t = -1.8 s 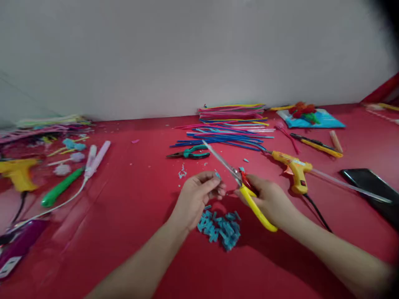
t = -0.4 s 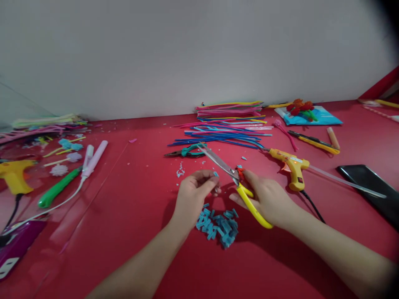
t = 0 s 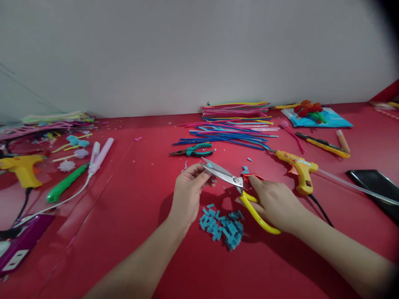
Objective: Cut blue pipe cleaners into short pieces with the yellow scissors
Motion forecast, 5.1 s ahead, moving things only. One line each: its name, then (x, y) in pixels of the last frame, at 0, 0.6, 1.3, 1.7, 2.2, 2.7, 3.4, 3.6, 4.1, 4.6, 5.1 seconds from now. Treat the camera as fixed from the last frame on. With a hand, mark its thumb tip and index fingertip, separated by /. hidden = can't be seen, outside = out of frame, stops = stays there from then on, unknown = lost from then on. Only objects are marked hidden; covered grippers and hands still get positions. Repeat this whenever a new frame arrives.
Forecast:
yellow-handled scissors: (241, 186) (241, 186) (242, 185) (253, 174) (249, 182) (242, 186) (241, 187) (241, 187) (242, 187) (254, 175) (250, 182)
short blue pipe cleaner piece: (209, 166) (209, 166) (209, 167) (238, 191) (242, 196) (213, 167) (208, 166) (208, 166) (209, 167) (237, 187) (241, 195)
left hand: (189, 172)/(190, 171) (190, 171)/(192, 169) (189, 170)/(191, 168) (216, 191)/(218, 194) (221, 201)/(219, 200) (192, 173)/(193, 172) (189, 171)/(190, 171) (189, 172)/(190, 172) (188, 171)/(189, 170) (213, 187)/(216, 191) (220, 200)/(219, 198)
right hand: (223, 195)/(231, 189) (224, 195)/(234, 191) (226, 194)/(237, 190) (221, 189)/(220, 188) (225, 198)/(230, 197) (222, 199)/(231, 191) (224, 197)/(232, 192) (224, 197)/(234, 194) (225, 197)/(235, 194) (222, 187)/(220, 187) (223, 196)/(227, 197)

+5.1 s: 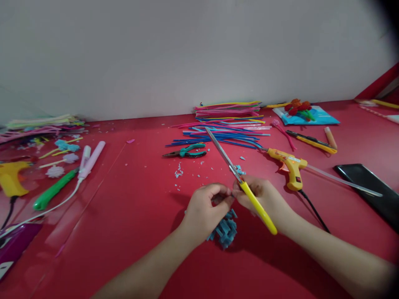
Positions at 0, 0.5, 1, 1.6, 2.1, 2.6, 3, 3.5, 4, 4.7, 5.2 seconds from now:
yellow-handled scissors: (240, 180) (232, 183) (230, 185) (231, 186) (235, 183) (240, 182) (252, 160) (251, 162) (240, 177) (241, 181) (237, 184)
short blue pipe cleaner piece: (232, 193) (203, 168) (197, 168) (198, 168) (208, 171) (233, 195) hidden hidden hidden hidden hidden
left hand: (212, 199)/(211, 197) (184, 174)/(184, 174) (178, 173)/(179, 174) (178, 172)/(179, 173) (188, 175)/(188, 176) (211, 198)/(209, 197) (186, 179)/(187, 182) (181, 200)/(182, 201) (200, 192)/(199, 193) (181, 176)/(186, 169) (200, 192)/(204, 190)
right hand: (215, 195)/(219, 196) (213, 198)/(222, 189) (212, 197)/(222, 189) (213, 198)/(224, 192) (213, 193)/(220, 193) (216, 194)/(218, 194) (236, 168)/(240, 172) (233, 171)/(239, 173) (217, 189)/(218, 191) (215, 192)/(218, 193) (214, 196)/(217, 195)

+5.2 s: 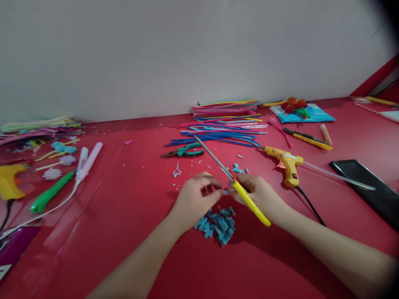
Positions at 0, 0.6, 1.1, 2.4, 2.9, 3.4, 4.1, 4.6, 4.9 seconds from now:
yellow-handled scissors: (234, 181) (239, 177) (228, 183) (228, 184) (228, 185) (241, 171) (234, 180) (230, 182) (229, 182)
short blue pipe cleaner piece: (225, 192) (214, 175) (196, 165) (194, 164) (194, 164) (216, 177) (224, 188) (197, 165) (196, 165)
left hand: (197, 190)/(202, 188) (194, 179)/(193, 177) (177, 171)/(177, 169) (176, 169)/(176, 166) (175, 170)/(175, 164) (195, 180)/(197, 181) (207, 193)/(205, 192) (179, 172)/(181, 170) (178, 171)/(179, 169)
right hand: (212, 193)/(214, 193) (212, 190)/(219, 187) (211, 194)/(220, 189) (210, 196)/(220, 192) (211, 196)/(221, 193) (209, 183)/(210, 186) (209, 191)/(216, 191) (213, 194)/(222, 188) (213, 194)/(223, 188)

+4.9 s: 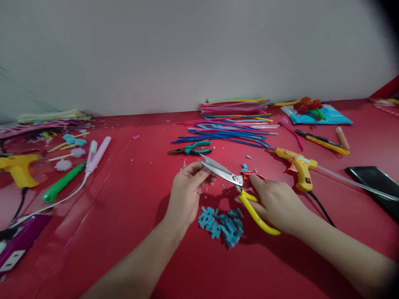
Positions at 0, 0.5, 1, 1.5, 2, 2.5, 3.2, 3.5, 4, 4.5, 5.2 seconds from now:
yellow-handled scissors: (240, 184) (240, 184) (241, 182) (258, 175) (245, 184) (239, 184) (240, 184) (241, 184) (252, 180) (256, 182) (239, 184)
short blue pipe cleaner piece: (208, 164) (208, 165) (211, 166) (243, 193) (223, 175) (208, 165) (208, 165) (208, 165) (231, 181) (244, 201) (208, 164)
left hand: (188, 170)/(189, 168) (188, 169)/(190, 168) (190, 170)/(192, 168) (219, 192)/(223, 196) (204, 179)/(204, 178) (189, 172)/(189, 171) (188, 170)/(190, 170) (189, 169)/(190, 169) (210, 185)/(212, 187) (223, 203)/(222, 202) (187, 170)/(189, 169)
right hand: (223, 195)/(232, 190) (223, 195)/(233, 190) (221, 193)/(232, 191) (224, 188)/(225, 192) (219, 195)/(228, 191) (221, 195)/(230, 189) (219, 196)/(232, 190) (220, 197)/(233, 190) (221, 189)/(222, 188) (223, 196)/(226, 198) (220, 197)/(229, 190)

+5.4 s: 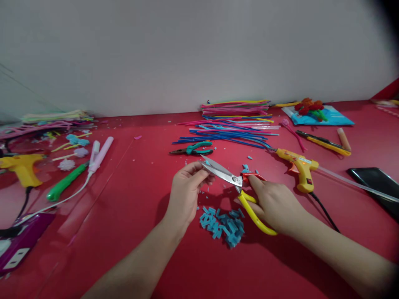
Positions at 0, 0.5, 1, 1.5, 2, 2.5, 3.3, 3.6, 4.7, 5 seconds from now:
yellow-handled scissors: (239, 185) (240, 185) (242, 184) (253, 179) (260, 172) (262, 170) (246, 184) (259, 177) (239, 189) (240, 189)
short blue pipe cleaner piece: (208, 164) (208, 166) (209, 166) (234, 185) (243, 193) (241, 189) (222, 172) (240, 191) (206, 166) (207, 166)
left hand: (188, 171)/(190, 170) (188, 169)/(189, 169) (188, 169)/(189, 166) (211, 188)/(210, 188) (210, 186)/(212, 194) (216, 187)/(216, 193) (201, 178)/(199, 176) (218, 192)/(214, 192) (187, 170)/(189, 168) (187, 171)/(189, 168)
right hand: (221, 197)/(229, 189) (221, 197)/(232, 191) (222, 195)/(235, 191) (223, 190)/(225, 192) (224, 185)/(227, 192) (224, 181)/(224, 188) (220, 193)/(227, 192) (218, 186)/(219, 188) (221, 200)/(232, 199) (221, 200)/(234, 199)

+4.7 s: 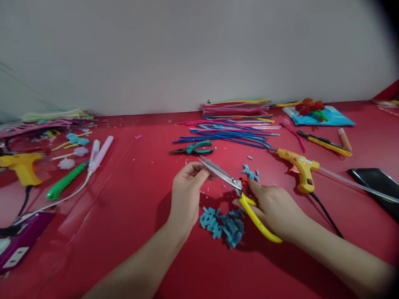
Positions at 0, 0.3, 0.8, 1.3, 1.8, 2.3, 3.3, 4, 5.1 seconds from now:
yellow-handled scissors: (239, 189) (240, 189) (242, 187) (246, 188) (253, 181) (247, 192) (246, 193) (246, 193) (251, 178)
short blue pipe cleaner piece: (206, 166) (207, 166) (208, 166) (237, 186) (228, 178) (214, 166) (213, 167) (213, 166) (234, 188)
left hand: (187, 170)/(189, 168) (187, 170)/(189, 168) (188, 170)/(189, 169) (215, 186)/(218, 189) (202, 177)/(203, 178) (188, 170)/(190, 171) (187, 170)/(188, 171) (188, 170)/(189, 173) (211, 186)/(213, 186)
right hand: (220, 200)/(232, 199) (220, 200)/(234, 199) (221, 196)/(231, 197) (217, 196)/(223, 192) (222, 196)/(225, 196) (221, 209)/(235, 214) (222, 211)/(229, 214) (221, 207)/(234, 213) (229, 187)/(233, 188)

